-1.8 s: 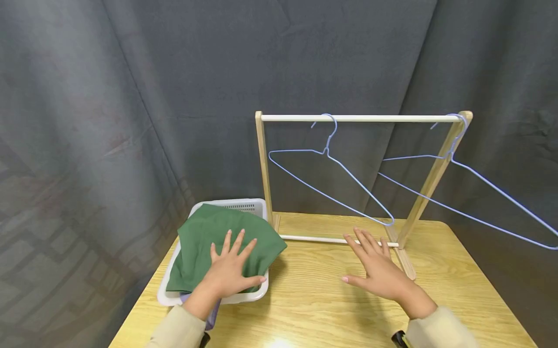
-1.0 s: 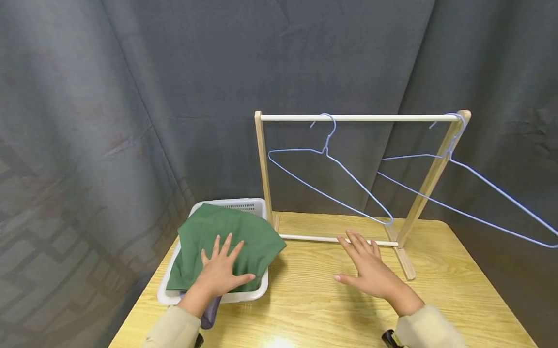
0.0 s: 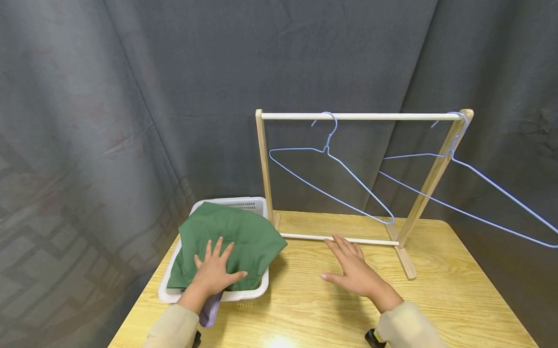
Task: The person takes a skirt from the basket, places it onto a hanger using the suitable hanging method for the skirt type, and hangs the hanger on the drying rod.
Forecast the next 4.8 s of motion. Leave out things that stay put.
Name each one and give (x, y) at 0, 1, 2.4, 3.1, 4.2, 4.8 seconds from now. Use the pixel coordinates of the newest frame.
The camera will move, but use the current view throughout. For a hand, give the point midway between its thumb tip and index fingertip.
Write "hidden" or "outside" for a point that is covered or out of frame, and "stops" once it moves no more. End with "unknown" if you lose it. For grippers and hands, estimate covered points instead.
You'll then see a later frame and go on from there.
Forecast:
left hand: (241, 260) (223, 255) (205, 247) (194, 250) (190, 256) (187, 254)
right hand: (328, 260) (317, 259) (297, 257) (286, 257) (274, 260) (273, 260)

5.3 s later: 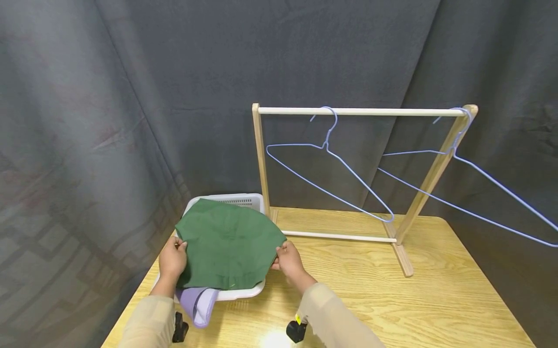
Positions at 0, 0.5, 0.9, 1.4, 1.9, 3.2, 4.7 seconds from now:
green skirt: (228, 244) (231, 244) (233, 244) (237, 245) (240, 246) (247, 249) (256, 248)
left hand: (182, 246) (186, 246) (187, 245) (191, 244) (194, 245) (203, 247) (205, 236)
right hand: (279, 251) (290, 246) (297, 243) (302, 240) (308, 239) (316, 235) (327, 238)

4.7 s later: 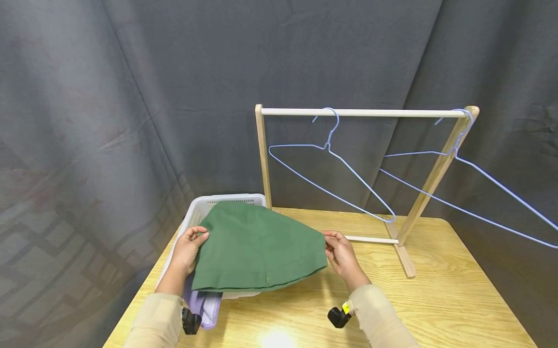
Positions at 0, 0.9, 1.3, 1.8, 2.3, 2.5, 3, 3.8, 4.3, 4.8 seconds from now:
green skirt: (258, 247) (262, 248) (265, 248) (268, 246) (269, 243) (271, 242) (274, 242) (280, 242) (283, 242) (292, 243)
left hand: (208, 235) (210, 234) (207, 237) (210, 234) (207, 228) (207, 227) (210, 227) (215, 224) (218, 222) (227, 219)
right hand: (329, 238) (333, 239) (334, 241) (338, 238) (343, 239) (344, 239) (349, 238) (356, 235) (360, 232) (368, 229)

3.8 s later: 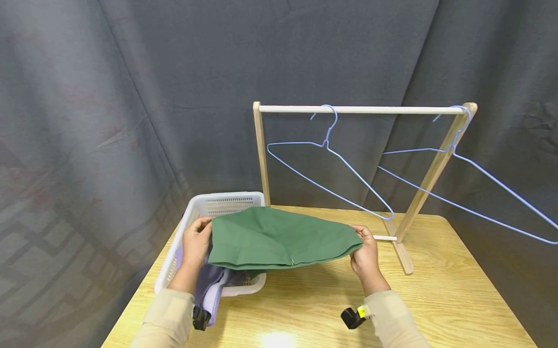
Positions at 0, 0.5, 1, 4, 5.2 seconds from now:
green skirt: (279, 240) (282, 239) (291, 241) (308, 262) (307, 269)
left hand: (214, 222) (216, 221) (225, 217) (261, 202) (275, 208)
right hand: (354, 232) (359, 229) (367, 227) (389, 271) (385, 290)

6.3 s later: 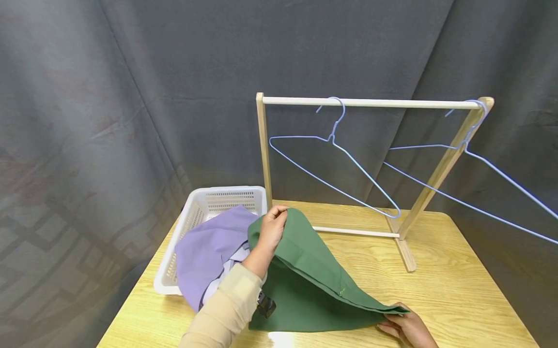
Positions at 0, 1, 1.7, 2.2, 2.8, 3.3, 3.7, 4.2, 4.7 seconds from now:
left hand: (292, 212) (295, 215) (307, 217) (308, 216) (309, 216) (308, 216) (305, 217) (307, 223) (310, 227)
right hand: (390, 319) (386, 313) (396, 316) (372, 309) (345, 315) (345, 306) (373, 294) (383, 293) (376, 295)

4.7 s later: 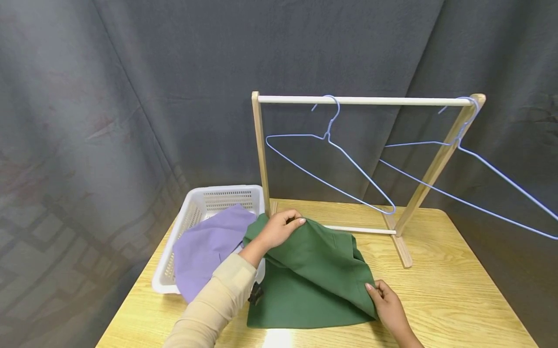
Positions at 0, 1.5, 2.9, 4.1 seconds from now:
green skirt: (310, 274) (317, 278) (321, 278) (327, 272)
left hand: (307, 224) (285, 253) (267, 246) (282, 216)
right hand: (372, 290) (367, 274) (386, 271) (396, 264)

